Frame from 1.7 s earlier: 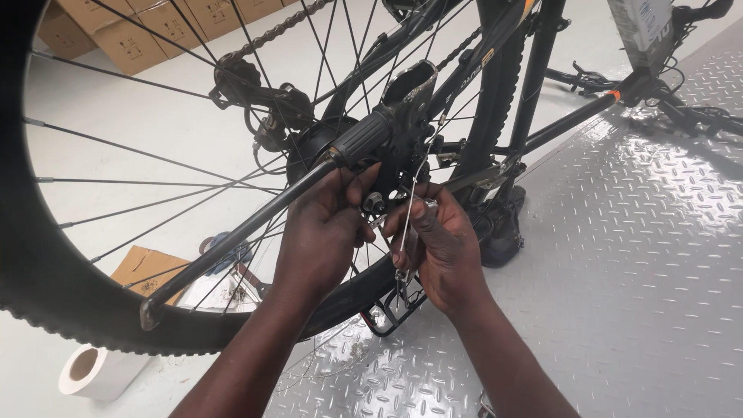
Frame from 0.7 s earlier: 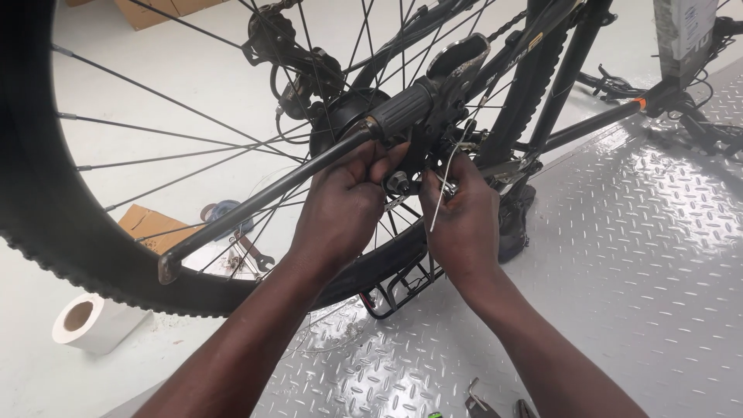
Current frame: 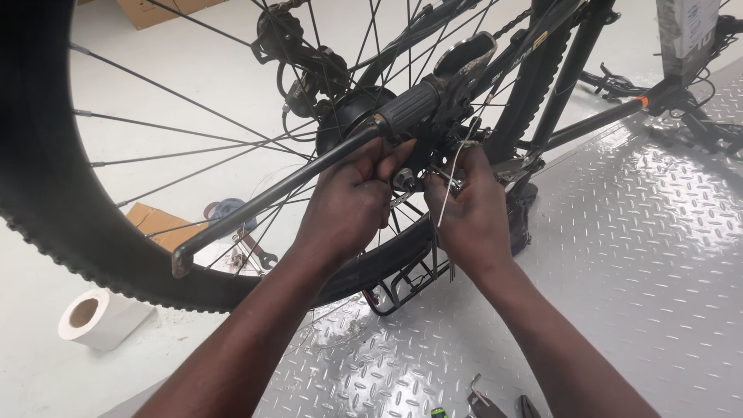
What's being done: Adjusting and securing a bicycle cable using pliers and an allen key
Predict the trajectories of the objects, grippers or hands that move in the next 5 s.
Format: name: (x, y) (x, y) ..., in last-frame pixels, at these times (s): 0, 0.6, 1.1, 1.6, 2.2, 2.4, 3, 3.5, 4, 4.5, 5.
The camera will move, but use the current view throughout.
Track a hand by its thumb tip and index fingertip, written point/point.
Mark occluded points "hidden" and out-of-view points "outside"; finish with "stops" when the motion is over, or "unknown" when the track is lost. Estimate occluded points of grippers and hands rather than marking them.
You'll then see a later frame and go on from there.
bunch of silver allen keys on a ring: (448, 192) (442, 229) (433, 233) (424, 241) (450, 205) (450, 203) (453, 192) (440, 237) (468, 200) (451, 206) (448, 201)
left hand: (388, 196)/(396, 180) (411, 184)/(405, 175) (409, 183)/(400, 182) (404, 188)/(390, 196) (401, 188)/(383, 200) (403, 188)/(387, 203) (400, 190)/(367, 200) (407, 191)/(386, 201) (410, 193)/(423, 154) (412, 192)/(430, 152) (444, 110)/(441, 43)
right hand: (430, 174)/(443, 168) (468, 187)/(437, 187) (455, 160)/(435, 187) (427, 172)/(429, 197) (424, 162)/(430, 189) (420, 162)/(428, 185) (420, 176)/(440, 201) (433, 172)/(432, 198) (482, 128)/(465, 157) (491, 107)/(474, 143) (481, 124)/(474, 146)

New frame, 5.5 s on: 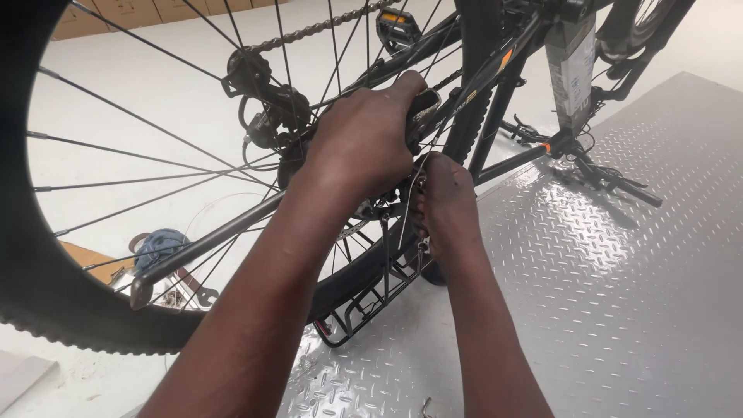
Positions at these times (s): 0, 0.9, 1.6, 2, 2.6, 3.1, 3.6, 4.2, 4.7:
bunch of silver allen keys on a ring: (423, 238) (430, 183) (430, 182) (434, 184) (433, 185) (423, 182) (435, 198) (458, 204) (458, 211)
left hand: (386, 149)/(415, 100) (394, 145)/(419, 96) (387, 144)/(416, 98) (389, 144)/(418, 95) (375, 152)/(406, 100) (376, 152)/(409, 96) (388, 158)/(415, 97) (409, 151)/(417, 119) (416, 150)/(420, 122)
right hand: (431, 162)/(437, 184) (416, 163)/(426, 173) (419, 162)/(432, 180) (423, 159)/(433, 178) (417, 156)/(427, 167) (404, 173)/(417, 174) (418, 179)/(423, 192) (431, 146)/(427, 152) (429, 149)/(425, 156)

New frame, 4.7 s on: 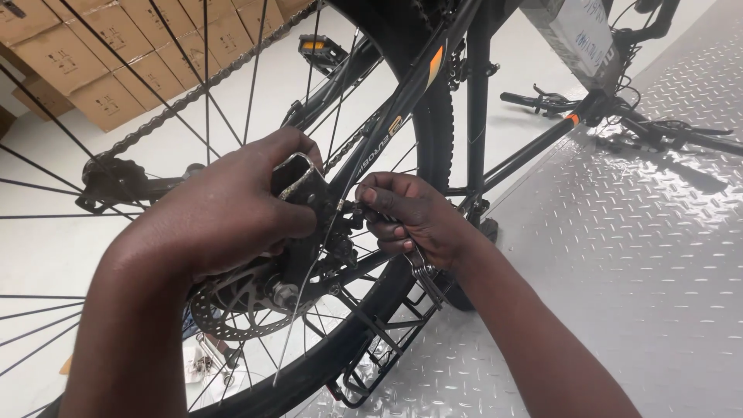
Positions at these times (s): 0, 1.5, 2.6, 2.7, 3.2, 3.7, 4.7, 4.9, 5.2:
bunch of silver allen keys on a ring: (418, 262) (438, 242) (436, 274) (434, 275) (417, 285) (398, 287) (411, 300) (408, 310) (412, 294)
left hand: (300, 228)/(318, 179) (304, 221)/(326, 206) (305, 224)/(327, 207) (305, 224)/(326, 209) (304, 225)/(325, 209) (303, 226)/(322, 210) (301, 216)/(313, 170) (299, 214)/(314, 163) (322, 194)/(300, 172)
right hand: (363, 195)/(364, 201) (357, 198)/(362, 206) (352, 184)/(367, 206) (354, 184)/(368, 207) (356, 182)/(367, 210) (353, 196)/(366, 212) (362, 250)/(366, 237) (358, 252)/(359, 241) (375, 270)/(372, 256)

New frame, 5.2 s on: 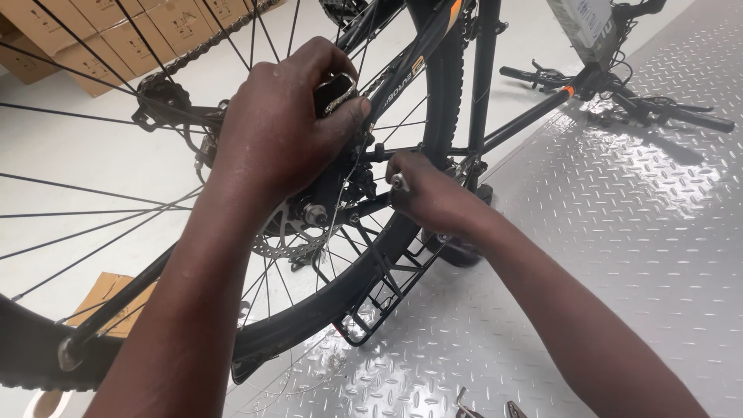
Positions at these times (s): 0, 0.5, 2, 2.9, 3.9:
bunch of silver allen keys on a ring: (424, 221) (457, 225) (440, 216) hidden (422, 212)
left hand: (362, 108)/(344, 88) (330, 122)/(319, 90) (364, 237)/(345, 232) (387, 251)/(363, 233) (396, 244)/(378, 236)
right hand: (391, 199)/(389, 188) (413, 198)/(415, 190) (396, 191)/(380, 187) (390, 189)/(380, 183) (380, 213)/(382, 202)

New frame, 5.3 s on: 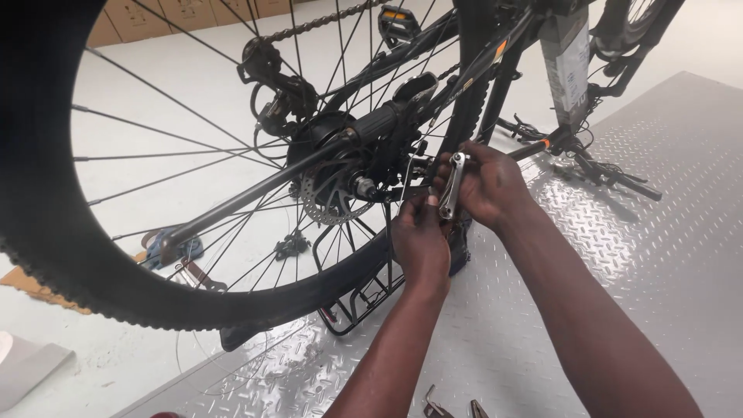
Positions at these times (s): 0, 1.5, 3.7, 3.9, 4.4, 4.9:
bunch of silver allen keys on a ring: (452, 189) (442, 157) (442, 157) (470, 135) (465, 135) (473, 131)
left hand: (435, 195)/(440, 194) (425, 191)/(437, 188) (449, 184)/(435, 168) (484, 205)/(462, 180) (470, 206)/(448, 191) (442, 186)/(432, 174)
right hand: (465, 145)/(457, 146) (471, 112)/(457, 125) (417, 98)/(423, 113) (474, 102)/(469, 135) (463, 101)/(454, 125) (473, 123)/(456, 115)

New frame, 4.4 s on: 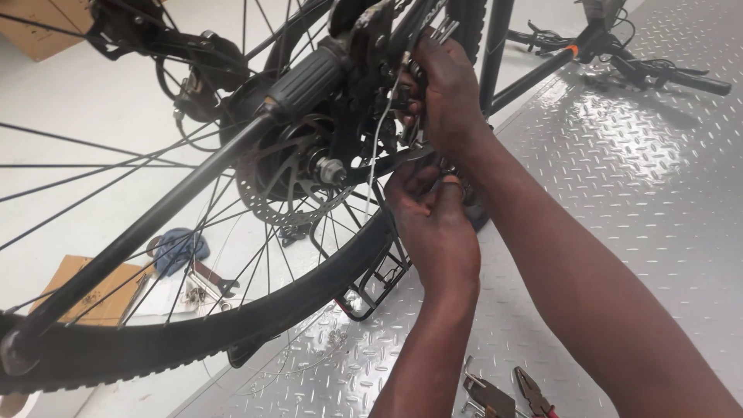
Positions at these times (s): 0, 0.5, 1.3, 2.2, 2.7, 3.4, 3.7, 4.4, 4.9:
bunch of silver allen keys on a ring: (423, 79) (432, 71) (419, 73) (427, 79) (422, 75) (416, 81) (408, 79) (418, 81) (406, 84)
left hand: (450, 182)/(419, 163) (405, 161)/(393, 143) (403, 142)/(396, 127) (390, 140)/(383, 126) (395, 147)/(378, 137) (394, 151)/(387, 149) (396, 151)/(384, 147) (399, 158)/(398, 145) (398, 154)/(396, 144)
right hand: (406, 26)/(403, 67) (429, 58)/(401, 51) (421, 48)/(401, 59) (431, 44)/(417, 59) (424, 46)/(423, 58) (417, 37)/(418, 53) (397, 33)/(408, 45) (416, 33)/(421, 50) (398, 41)/(406, 62)

